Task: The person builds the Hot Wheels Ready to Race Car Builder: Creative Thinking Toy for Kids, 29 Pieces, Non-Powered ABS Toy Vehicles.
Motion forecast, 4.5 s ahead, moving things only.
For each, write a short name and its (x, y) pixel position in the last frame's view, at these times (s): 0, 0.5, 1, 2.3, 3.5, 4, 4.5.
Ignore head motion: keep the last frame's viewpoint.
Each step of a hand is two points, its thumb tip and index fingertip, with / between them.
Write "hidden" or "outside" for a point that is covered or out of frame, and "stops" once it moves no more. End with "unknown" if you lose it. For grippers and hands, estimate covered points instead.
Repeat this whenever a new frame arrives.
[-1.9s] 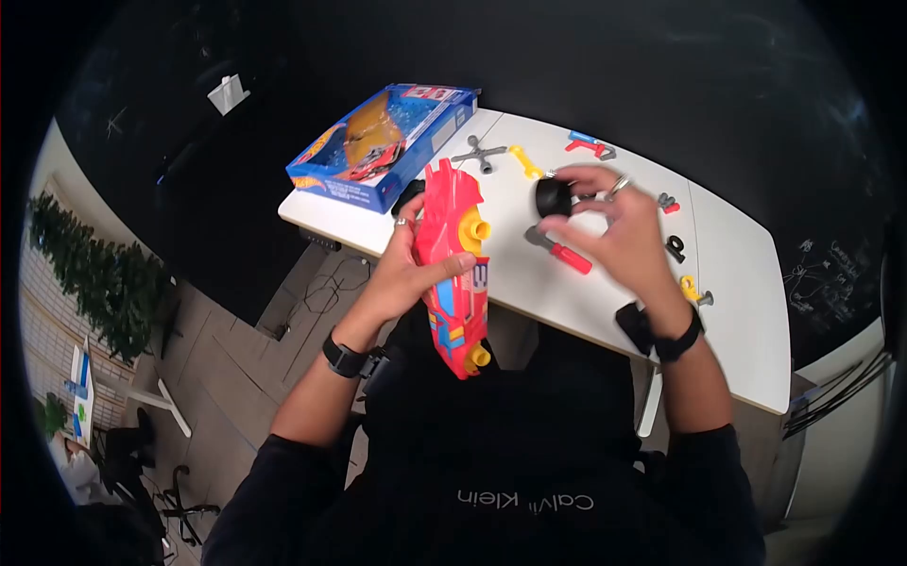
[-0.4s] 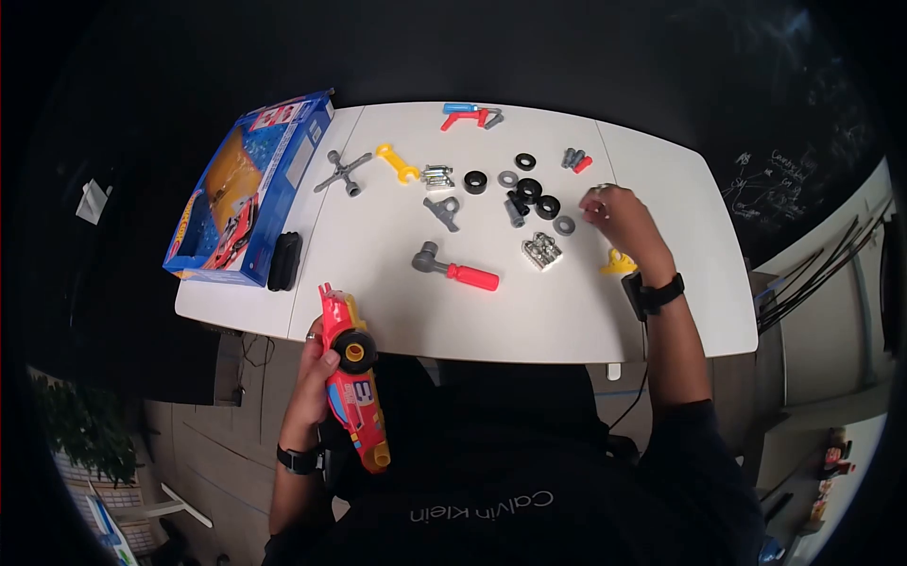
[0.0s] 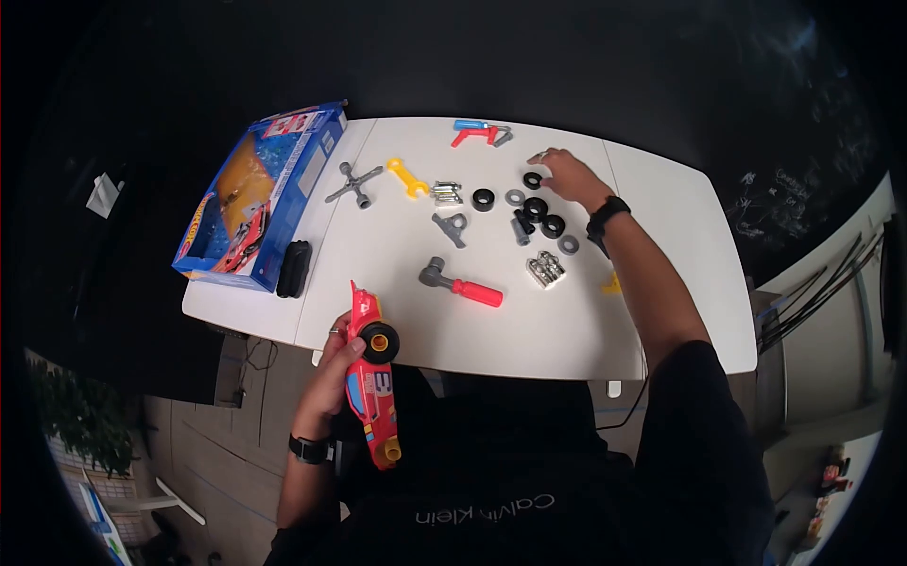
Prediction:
black ring hubcap: (533, 180) (399, 268) (370, 335) (371, 329) (381, 325) (378, 322) hidden
black toy bolt: (524, 222) (524, 222) (524, 222) (524, 222) (519, 219) (349, 340) (357, 343)
right hand: (544, 180)/(535, 163) (410, 293)/(387, 256) (373, 355)/(350, 319) (524, 250)/(536, 232) (527, 219)/(527, 215) (363, 353)/(353, 342) (363, 339)/(354, 332)

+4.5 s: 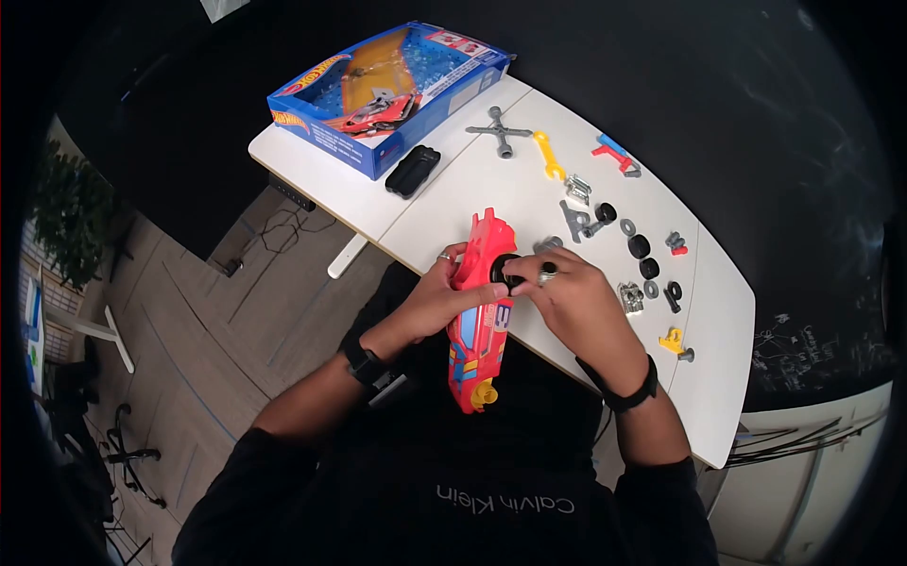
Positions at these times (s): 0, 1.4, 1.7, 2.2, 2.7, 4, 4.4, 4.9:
red and yellow toy car body: (480, 314) (484, 310) (485, 309) (484, 309) (485, 310) (486, 307) (445, 325) (457, 339)
large black wheel: (505, 272) (513, 266) (515, 266) (514, 266) (513, 268) (433, 259) (429, 268) (425, 279)
large black wheel: (639, 246) (639, 246) (639, 246) (639, 246) (639, 246) (639, 246) (639, 246) (633, 216)
left hand: (501, 282)/(485, 250) (498, 278)/(477, 247) (496, 276)/(481, 244) (498, 278)/(478, 247) (496, 277)/(481, 243) (446, 263)/(462, 243) (405, 255)/(452, 256) (431, 273)/(439, 254)
right hand: (527, 280)/(521, 268) (536, 274)/(543, 266) (527, 272)/(534, 264) (543, 267)/(545, 263) (535, 281)/(526, 263) (491, 372)/(531, 325) (646, 242)/(661, 234) (622, 224)/(645, 194)

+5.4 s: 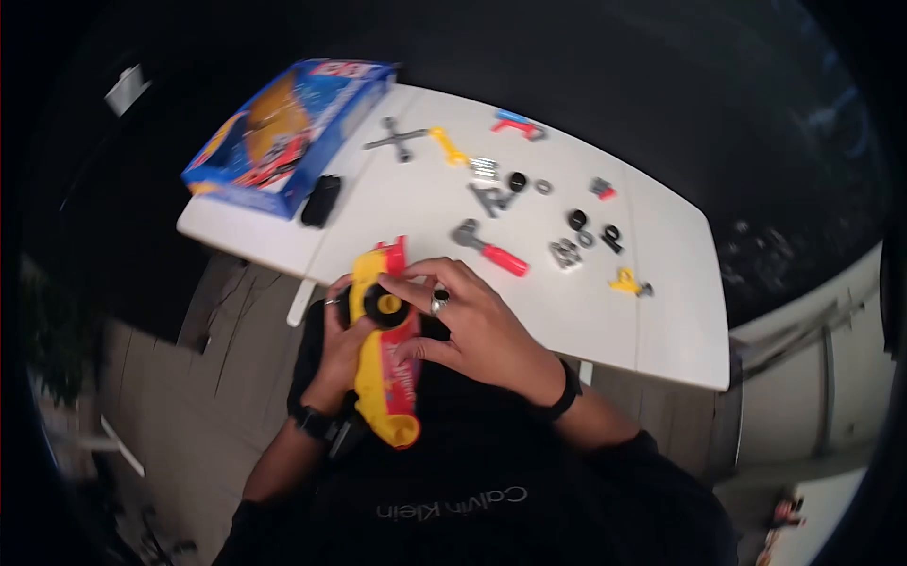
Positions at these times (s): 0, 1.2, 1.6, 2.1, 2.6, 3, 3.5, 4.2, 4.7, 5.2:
red and yellow toy car body: (385, 347) (397, 351) (390, 347) (392, 337) (396, 343) (392, 346) (397, 350) (404, 353) stops
large black wheel: (385, 303) (408, 299) (402, 296) (406, 315) (400, 314) (397, 299) (405, 308) (412, 314) stops
black ring hubcap: (611, 232) (400, 304) (396, 303) (420, 318) (405, 314) (391, 310) (405, 314) (421, 321) (425, 322) (423, 315)
left hand: (375, 312)/(355, 271) (387, 310)/(366, 282) (385, 312)/(354, 278) (408, 337)/(341, 283) (401, 332)/(349, 284) (379, 317)/(346, 278) (398, 333)/(353, 282) (402, 332)/(367, 285) stops
right hand: (405, 346)/(389, 280) (411, 323)/(393, 281) (398, 320)/(396, 283) (421, 291)/(436, 316) (407, 306)/(420, 300) (412, 306)/(408, 281) (407, 332)/(398, 299) (427, 348)/(416, 308) (431, 354)/(428, 317) (617, 208)/(607, 192)

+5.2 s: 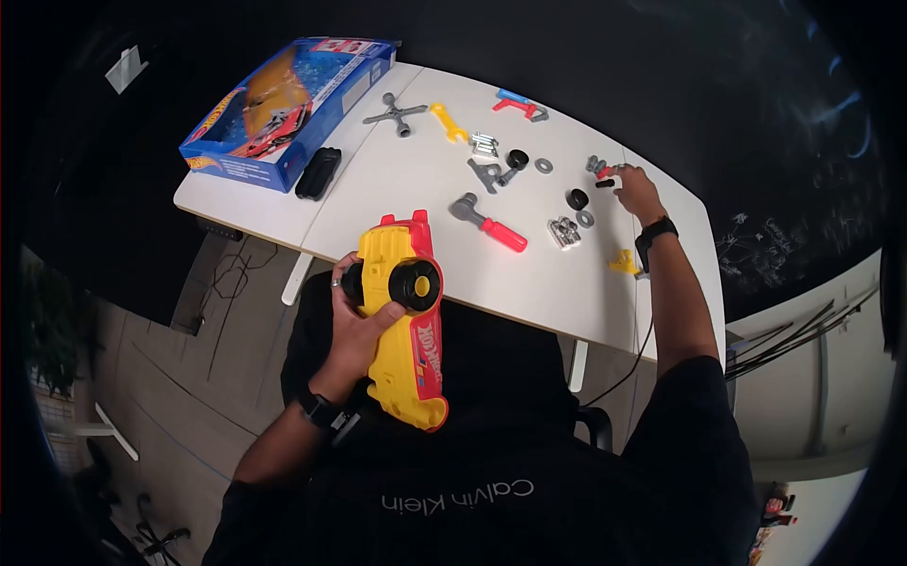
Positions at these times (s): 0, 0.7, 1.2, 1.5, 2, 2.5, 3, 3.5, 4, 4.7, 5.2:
red and yellow toy car body: (404, 323) (404, 323) (399, 324) (398, 325) (397, 325) (396, 323) (395, 317) (383, 298) (361, 276) (373, 269) (368, 272)
large black wheel: (353, 283) (352, 282) (352, 284) (349, 283) (350, 281) (349, 281) (345, 282) (325, 272) (304, 273) (309, 259) hidden
large black wheel: (412, 283) (410, 281) (415, 272) (412, 268) (416, 271) (414, 272) (411, 274) (357, 252) (353, 241) (373, 217) (319, 276)
black ring hubcap: (421, 286) (418, 283) (428, 270) (425, 265) (428, 270) (426, 270) (423, 273) (357, 251) (359, 239) (379, 214) (317, 278)
black toy bolt: (605, 184) (609, 195) (381, 291) (359, 290) (376, 290) (403, 279) (380, 263) (360, 250) (356, 240) (375, 216) (319, 283)
left hand: (401, 301)/(364, 252) (398, 297)/(361, 250) (402, 285)/(363, 257) (398, 283)/(360, 255) (401, 287)/(361, 255) (398, 287)/(360, 254) (404, 292)/(353, 255) (346, 272)/(353, 250) (270, 258)/(326, 227) (289, 279)/(333, 229) (375, 301)/(369, 249)
right hand: (618, 190)/(608, 173) (619, 195)/(613, 189) (448, 289)/(452, 265) (425, 283)/(423, 261) (437, 282)/(438, 260) (441, 280)/(442, 262) (431, 280)/(429, 268) (407, 311)/(432, 285) (399, 331)/(406, 285) (410, 317)/(410, 279) (406, 322)/(420, 249)

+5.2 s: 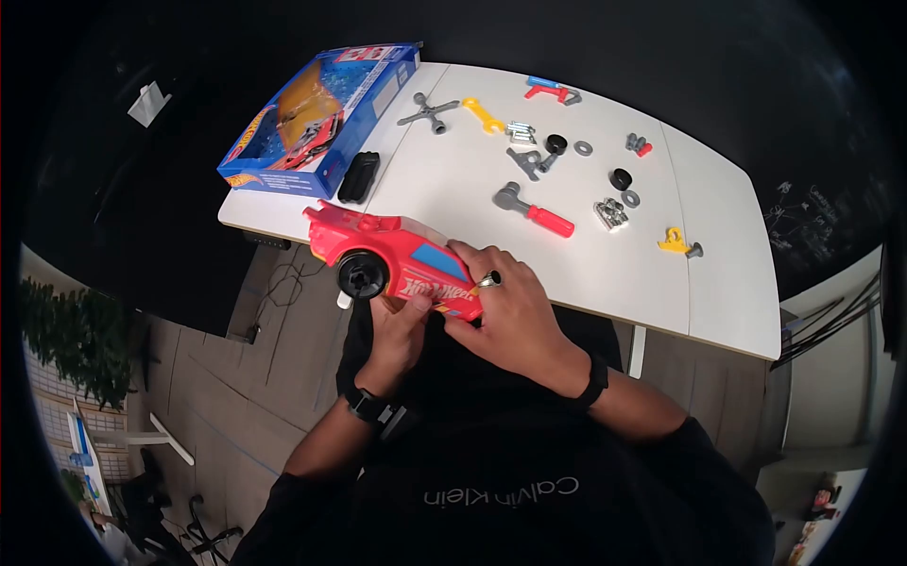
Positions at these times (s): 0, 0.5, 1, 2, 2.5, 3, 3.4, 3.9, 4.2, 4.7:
red and yellow toy car body: (411, 266) (402, 264) (389, 259) (399, 256) (408, 245) (424, 230) (431, 231) (446, 230) (440, 229) (438, 227)
large black wheel: hidden hidden hidden hidden hidden (385, 250) (395, 253) (407, 250) (399, 243) (394, 240)
large black wheel: (363, 273) (334, 252) (330, 258) (336, 255) (346, 241) (370, 223) (377, 220) (393, 211) (382, 207) (385, 204)
black ring hubcap: (361, 276) (331, 254) (327, 259) (334, 256) (345, 242) (369, 223) (376, 218) (392, 210) (381, 205) (384, 203)
black toy bolt: (360, 279) (328, 255) (326, 261) (333, 258) (343, 242) (367, 223) (374, 217) (391, 209) (380, 205) (382, 203)
small black wheel: (619, 178) (619, 178) (554, 157) (472, 284) (481, 270) (502, 258) stops
gray ring hubcap: (629, 198) (629, 198) (629, 198) (629, 198) (614, 177) (502, 254) (496, 254) stops
left hand: (419, 293)/(412, 245) (371, 265)/(402, 237) (404, 264)/(414, 244) (431, 266)/(427, 242) (439, 252)/(441, 235) (460, 234)/(462, 221) (457, 232)/(469, 225) (466, 232)/(482, 230) (450, 224)/(473, 223) (458, 227)/(465, 224)
right hand: (453, 313)/(460, 239) (616, 154)/(629, 146) (559, 169)/(564, 140) (646, 197)/(640, 173) (616, 191)/(619, 167) (509, 278)/(501, 234) (512, 273)/(480, 259) (518, 279)/(492, 273) (600, 169)/(603, 146) (550, 174)/(545, 158)

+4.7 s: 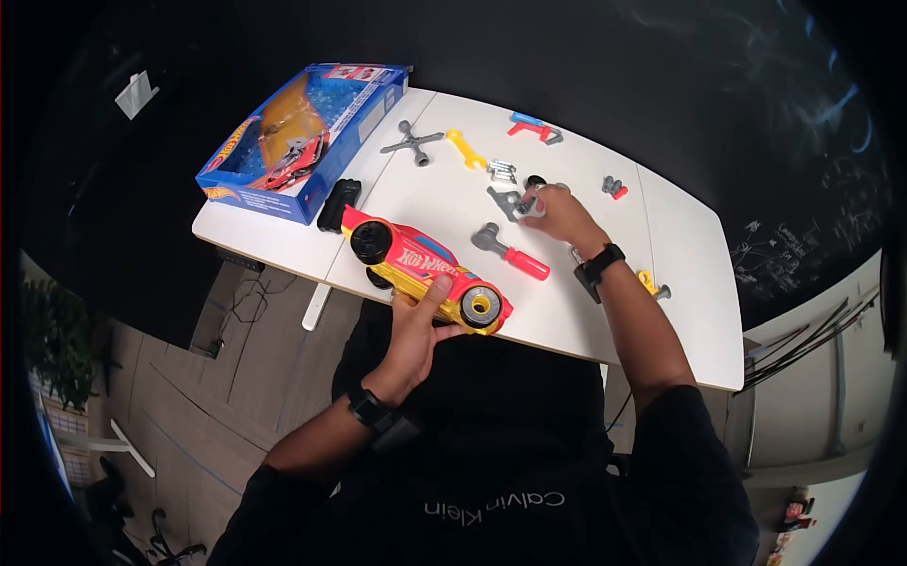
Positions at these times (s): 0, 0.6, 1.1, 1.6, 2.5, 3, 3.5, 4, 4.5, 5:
large black wheel: (378, 279) (360, 277) (358, 280) (357, 281) (360, 280) (362, 273) (362, 270) (365, 269) (362, 272) (360, 281)
gray toy bolt: (527, 202) (481, 301) (482, 306) (477, 306) (477, 311) (483, 308) (473, 299) (482, 307) (477, 303) (489, 304)
right hand: (529, 217)/(526, 200) (529, 297)/(515, 274) (520, 300)/(499, 284) (496, 305)/(498, 297) (479, 307)/(500, 298) (509, 298)/(514, 283) (483, 302)/(495, 286) (496, 300)/(495, 291) (496, 303)/(494, 284) (506, 307)/(488, 286)

